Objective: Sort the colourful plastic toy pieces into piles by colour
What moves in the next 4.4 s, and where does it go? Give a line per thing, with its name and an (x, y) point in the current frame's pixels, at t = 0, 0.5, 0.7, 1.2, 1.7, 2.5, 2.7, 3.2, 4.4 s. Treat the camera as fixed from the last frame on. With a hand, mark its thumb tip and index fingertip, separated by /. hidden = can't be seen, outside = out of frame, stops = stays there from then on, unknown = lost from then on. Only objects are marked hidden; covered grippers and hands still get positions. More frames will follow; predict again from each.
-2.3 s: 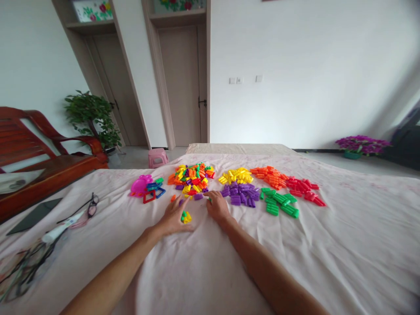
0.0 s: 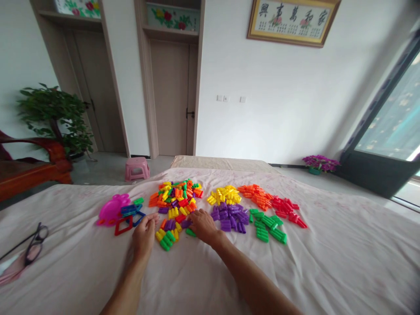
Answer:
small purple toy block: (186, 224) (224, 204) (223, 206) hidden hidden hidden hidden hidden hidden
small purple toy block: (193, 213) (193, 213) (193, 213) (194, 213) (204, 204) hidden hidden hidden hidden
orange toy block: (190, 208) (190, 208) (190, 208) (190, 208) (190, 208) (190, 208) (191, 210) (220, 192) hidden
right hand: (190, 227)/(189, 222) (226, 207)/(227, 205) (225, 206)/(227, 205) (191, 213)/(197, 211) (206, 208)/(208, 206) (206, 210)/(203, 203) (196, 216)/(193, 208) (220, 200)/(221, 192) (220, 213)/(220, 210)

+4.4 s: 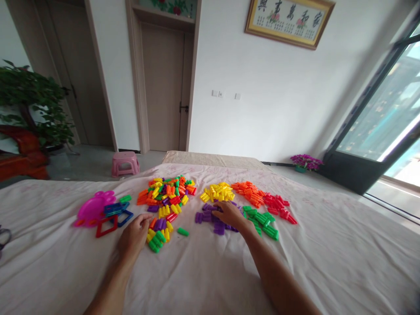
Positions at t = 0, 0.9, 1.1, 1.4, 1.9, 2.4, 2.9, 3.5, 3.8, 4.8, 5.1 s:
right hand: (214, 211)/(213, 207) (227, 189)/(226, 185) (227, 192)/(224, 189) (217, 200)/(218, 198) (215, 200)/(215, 201) (219, 200)/(214, 200) (220, 199)/(216, 198) (227, 196)/(222, 192) (233, 198)/(228, 195) (200, 200)/(194, 192) (186, 207)/(180, 199)

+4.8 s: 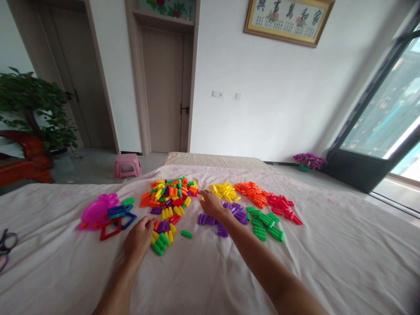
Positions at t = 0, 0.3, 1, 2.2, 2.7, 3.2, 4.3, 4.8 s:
single yellow toy block: (188, 201) (188, 203) (214, 188) hidden hidden hidden hidden hidden
double yellow toy block: (179, 211) (179, 211) (179, 211) (179, 211) (180, 210) (180, 210) (182, 210) (195, 196)
right hand: (203, 201)/(197, 193) (189, 208)/(183, 200) (217, 192)/(215, 187) (185, 213)/(182, 210) (187, 212)/(184, 211) (185, 216)/(183, 213) (188, 214)/(185, 212) (199, 202)/(198, 200)

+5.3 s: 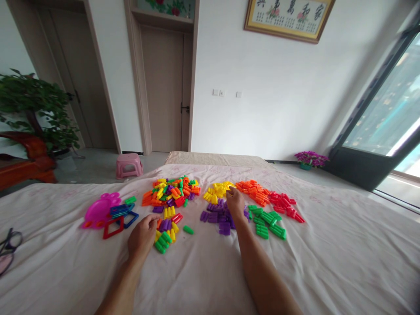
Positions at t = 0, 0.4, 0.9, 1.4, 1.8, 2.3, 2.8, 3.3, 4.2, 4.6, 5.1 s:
triple yellow toy block: (169, 212) (169, 212) (180, 214) (181, 219) (181, 219) (180, 222) (182, 220) (197, 194) hidden hidden hidden
red toy block: (177, 218) (177, 218) (177, 218) (177, 218) (177, 218) (177, 218) (177, 218) (177, 218) (177, 218) (177, 218) (187, 223)
left hand: (155, 219)/(159, 218) (161, 219)/(162, 212) (171, 228)/(178, 219) (172, 228)/(179, 222) (171, 228)/(177, 221) (171, 228)/(177, 222) (171, 225)/(176, 218) (171, 226)/(176, 221) (171, 224)/(174, 220) stops
right hand: (229, 193)/(229, 187) (194, 206)/(188, 202) (183, 216)/(181, 206) (187, 221)/(180, 215) (186, 224)/(181, 216) (187, 226)/(181, 222) (185, 218)/(183, 213) (198, 198)/(199, 194) (202, 199)/(200, 192) (183, 231)/(180, 220) (184, 231)/(187, 228)

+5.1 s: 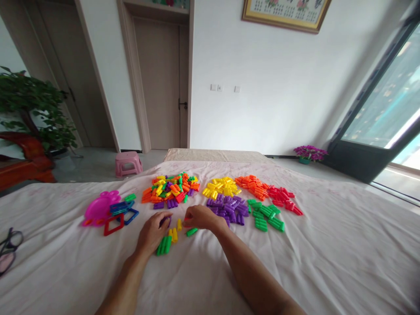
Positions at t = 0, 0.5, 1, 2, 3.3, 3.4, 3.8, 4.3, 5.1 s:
red toy block: (187, 219) (216, 183) (249, 178) hidden hidden hidden hidden hidden hidden
right hand: (184, 226)/(187, 223) (214, 184)/(217, 184) (243, 180)/(250, 179) (185, 214)/(181, 207) (201, 199)/(195, 194) (189, 213)/(183, 208) (177, 234)/(170, 227) (169, 252)/(164, 236) (164, 249)/(164, 237)

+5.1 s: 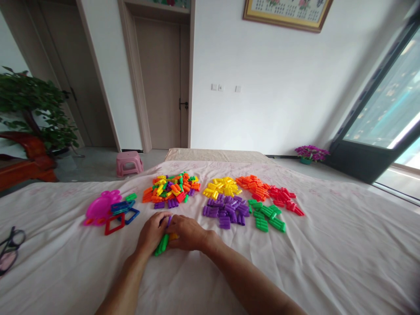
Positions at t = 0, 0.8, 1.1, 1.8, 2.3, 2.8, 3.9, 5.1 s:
double yellow toy block: (174, 236) (173, 236) (173, 235) (188, 207) (227, 183) hidden hidden hidden
triple green toy block: (161, 245) (161, 245) (161, 245) (161, 245) (161, 245) (161, 245) (161, 245) (192, 212)
left hand: (167, 218)/(171, 215) (166, 217)/(171, 215) (166, 217)/(172, 215) (166, 217)/(171, 214) (166, 218)/(171, 213) (155, 211)/(159, 208) (155, 213)/(156, 209) (157, 214)/(158, 211)
right hand: (165, 248)/(164, 237) (167, 245)/(166, 237) (168, 243)/(166, 238) (190, 210)/(186, 204) (224, 189)/(224, 179) (185, 230)/(180, 221) (241, 195)/(236, 192) (192, 215)/(189, 210)

